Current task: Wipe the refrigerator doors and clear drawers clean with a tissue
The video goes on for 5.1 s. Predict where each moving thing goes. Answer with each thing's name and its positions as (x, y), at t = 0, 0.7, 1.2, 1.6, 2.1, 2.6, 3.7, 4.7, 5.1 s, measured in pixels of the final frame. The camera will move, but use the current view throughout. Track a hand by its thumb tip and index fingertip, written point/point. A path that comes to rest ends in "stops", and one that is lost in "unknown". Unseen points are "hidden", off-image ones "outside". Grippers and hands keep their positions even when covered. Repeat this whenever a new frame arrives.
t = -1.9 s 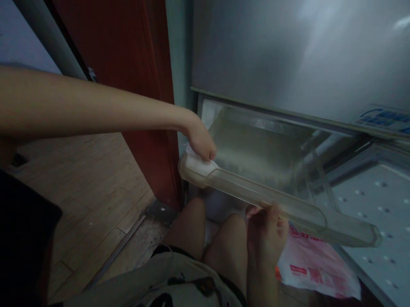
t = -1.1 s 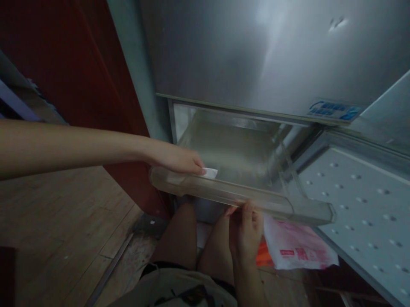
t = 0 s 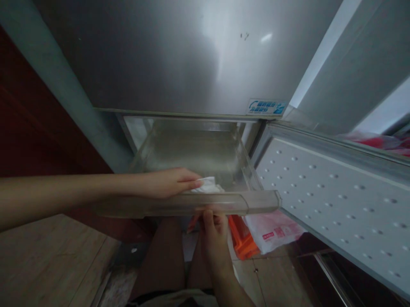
white tissue: (205, 186) (194, 187) (235, 187) (185, 175) (149, 141) (160, 152) (192, 212) (267, 151) (249, 155)
clear plastic refrigerator drawer: (193, 175) (194, 175) (195, 170) (198, 170) (200, 161) (196, 146) (191, 148) stops
left hand: (206, 186)/(198, 200) (196, 186)/(186, 202) (235, 187)/(224, 197) (183, 171)/(182, 185) (142, 125)/(144, 142) (146, 144)/(143, 159) (190, 196)/(191, 200) (166, 171)/(119, 154) (164, 166)/(119, 153)
right hand: (205, 208)/(194, 215) (205, 207)/(195, 212) (206, 206)/(194, 215) (209, 201)/(198, 204) (217, 174)/(208, 180) (209, 153)/(201, 156) (197, 201)/(193, 199) (253, 169)/(260, 143) (238, 169)/(241, 146)

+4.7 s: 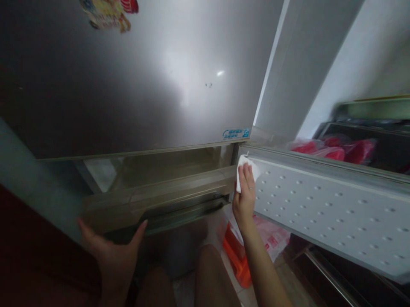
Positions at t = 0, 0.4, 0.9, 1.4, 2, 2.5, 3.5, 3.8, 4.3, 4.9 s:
white tissue: (247, 172) (233, 180) (238, 175) (245, 172) (141, 199) (152, 193) (202, 184) (137, 200) (138, 201) (244, 171)
left hand: (148, 217)/(80, 214) (145, 212)/(80, 213) (146, 215)/(80, 214) (145, 215)/(84, 212) (121, 219)/(95, 209) (138, 214)/(90, 212) (143, 216)/(92, 213) (122, 217)/(101, 209) (136, 213)/(96, 209) (143, 216)/(88, 214)
right hand: (239, 191)/(240, 167) (226, 195)/(225, 174) (228, 190)/(225, 168) (236, 183)/(232, 164) (121, 222)/(112, 197) (134, 216)/(123, 194) (195, 200)/(185, 175) (117, 223)/(108, 200) (120, 225)/(104, 206) (237, 188)/(230, 167)

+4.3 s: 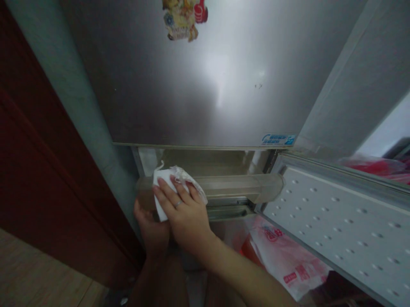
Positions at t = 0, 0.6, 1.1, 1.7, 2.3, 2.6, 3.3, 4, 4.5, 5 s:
white tissue: (177, 189) (284, 182) (228, 189) (171, 194) (280, 186) (237, 192) (171, 195) (279, 194) (276, 200) (270, 201)
right hand: (163, 207)/(153, 188) (272, 199)/(269, 175) (216, 206)/(210, 182) (159, 214)/(150, 193) (265, 198)/(270, 178) (223, 207)/(221, 187) (161, 214)/(151, 194) (261, 203)/(273, 186) (255, 209)/(266, 194) (250, 206)/(266, 194)

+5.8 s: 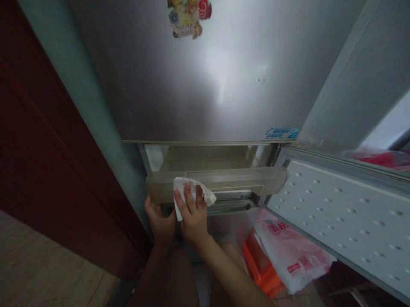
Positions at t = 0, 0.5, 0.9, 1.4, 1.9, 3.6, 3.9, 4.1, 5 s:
white tissue: (193, 195) (163, 204) (164, 205) (188, 201) (197, 219) (168, 182) (166, 177) (211, 174) (184, 184)
left hand: (178, 201)/(152, 191) (148, 204)/(153, 200) (141, 203)/(152, 199) (147, 201)/(151, 203) unknown
right hand: (182, 209)/(176, 193) (159, 219)/(148, 207) (165, 220)/(155, 211) (193, 212)/(179, 204) (225, 215)/(225, 187) (157, 204)/(150, 182) (156, 196)/(148, 176) (207, 193)/(193, 174) (179, 203)/(169, 183)

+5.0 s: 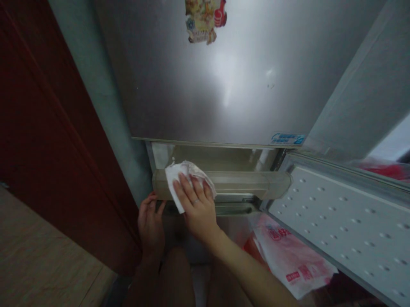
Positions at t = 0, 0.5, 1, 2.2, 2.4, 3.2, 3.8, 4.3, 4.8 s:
white tissue: (188, 182) (166, 195) (169, 202) (202, 187) (199, 189) (199, 191) (234, 197) (196, 195) (201, 196)
right hand: (183, 201)/(174, 181) (167, 212)/(156, 200) (173, 215)/(166, 209) (196, 199)/(188, 184) (191, 201)/(184, 189) (192, 203)/(187, 189) (226, 208)/(224, 191) (188, 208)/(186, 189) unknown

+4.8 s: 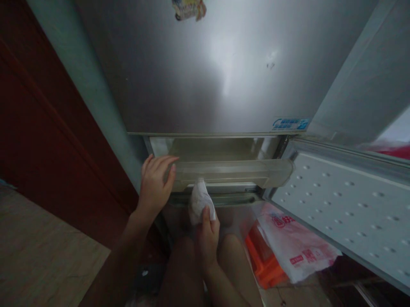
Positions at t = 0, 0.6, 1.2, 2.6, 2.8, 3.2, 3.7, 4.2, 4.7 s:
white tissue: (202, 188) (209, 188) (193, 186) (195, 186) (196, 185) (253, 184) (204, 186) (217, 184) (251, 184)

